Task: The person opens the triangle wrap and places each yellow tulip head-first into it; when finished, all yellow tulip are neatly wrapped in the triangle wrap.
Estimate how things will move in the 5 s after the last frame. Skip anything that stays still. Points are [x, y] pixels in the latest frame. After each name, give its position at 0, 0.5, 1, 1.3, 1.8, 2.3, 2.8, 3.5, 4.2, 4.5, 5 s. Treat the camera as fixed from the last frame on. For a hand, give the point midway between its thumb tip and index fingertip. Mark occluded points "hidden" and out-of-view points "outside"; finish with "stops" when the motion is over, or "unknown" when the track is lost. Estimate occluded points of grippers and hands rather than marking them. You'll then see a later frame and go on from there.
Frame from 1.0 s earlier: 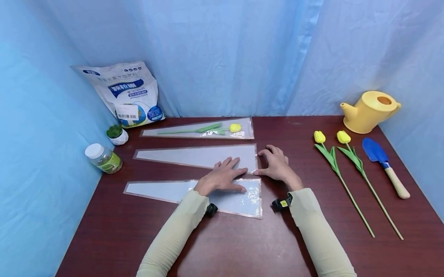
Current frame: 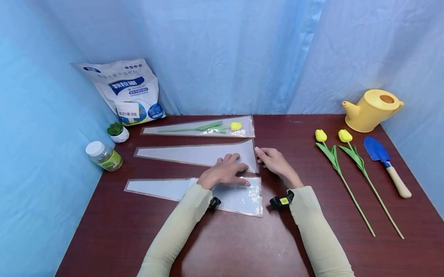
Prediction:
left hand: [252, 175] [249, 149] [249, 151] [248, 152] [245, 154] [246, 156] [247, 155] [246, 154] stops
right hand: [258, 151] [258, 147] [254, 144] [252, 145] [252, 147] [249, 148] [248, 147] [256, 153] [259, 156] [259, 155] [282, 154]

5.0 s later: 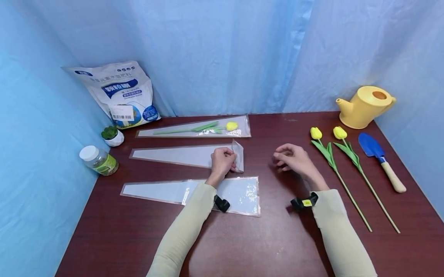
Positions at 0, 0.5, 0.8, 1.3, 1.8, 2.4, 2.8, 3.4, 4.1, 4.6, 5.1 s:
yellow tulip with green stem: [336, 172] [336, 172] [336, 172] [336, 172] [336, 172] [340, 172] [342, 171] [337, 167] [335, 164] [331, 160] [328, 154]
right hand: [278, 153] [312, 151] [327, 155] [342, 170] [340, 182] [343, 181] [342, 177] [335, 172] [331, 168] [325, 161] [320, 154]

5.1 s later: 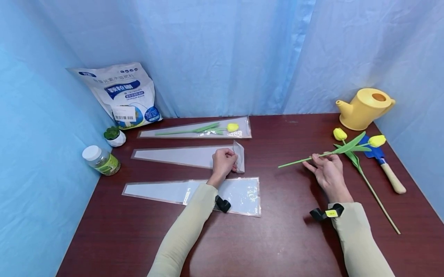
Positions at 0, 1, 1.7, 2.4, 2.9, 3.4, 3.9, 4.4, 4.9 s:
yellow tulip with green stem: [327, 154] [307, 143] [292, 138] [288, 139] [287, 139] [290, 139] [283, 140] [282, 141] [269, 143]
left hand: [240, 156] [240, 156] [240, 156] [244, 150] [243, 148] [243, 147] [246, 145] stops
right hand: [320, 154] [297, 142] [283, 138] [277, 140] [276, 140] [277, 139] [272, 138] [284, 134] [275, 136]

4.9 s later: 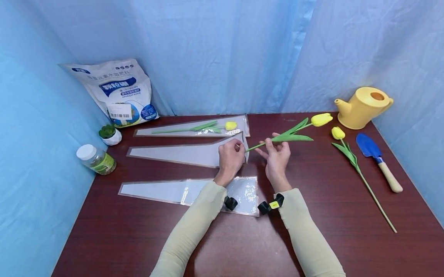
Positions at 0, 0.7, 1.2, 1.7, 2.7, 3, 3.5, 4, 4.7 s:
yellow tulip with green stem: [268, 142] [274, 141] [262, 143] [260, 143] [248, 146] [242, 147] [239, 147] [237, 148] [225, 151]
right hand: [274, 135] [287, 134] [274, 136] [271, 137] [273, 136] [268, 137] [270, 139] [271, 138] [261, 142]

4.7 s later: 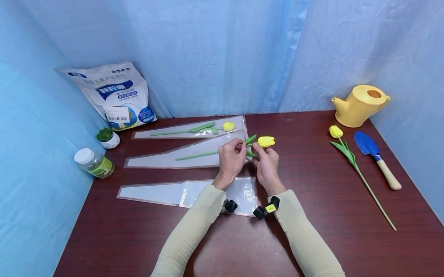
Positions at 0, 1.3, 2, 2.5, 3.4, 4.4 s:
clear triangular flower wrap: [194, 156] [204, 154] [207, 152] stops
yellow tulip with green stem: [223, 152] [222, 152] [224, 150] [224, 150] [218, 149] [199, 152]
left hand: [248, 143] [217, 137] [209, 151] [208, 147] stops
right hand: [258, 142] [260, 142] [265, 140] [266, 140] [276, 135] [263, 138]

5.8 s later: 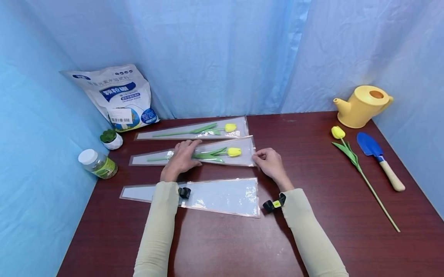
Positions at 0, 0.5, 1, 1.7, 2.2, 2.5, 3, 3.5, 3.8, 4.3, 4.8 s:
left hand: [206, 151] [205, 152] [210, 156] [235, 193] [239, 204] [240, 205] [240, 206] [241, 204] [244, 195] [253, 184] [250, 187]
right hand: [257, 156] [256, 157] [261, 165] [257, 192] [255, 194] [256, 187] [255, 184] [257, 173] [261, 168] [264, 165] [259, 168]

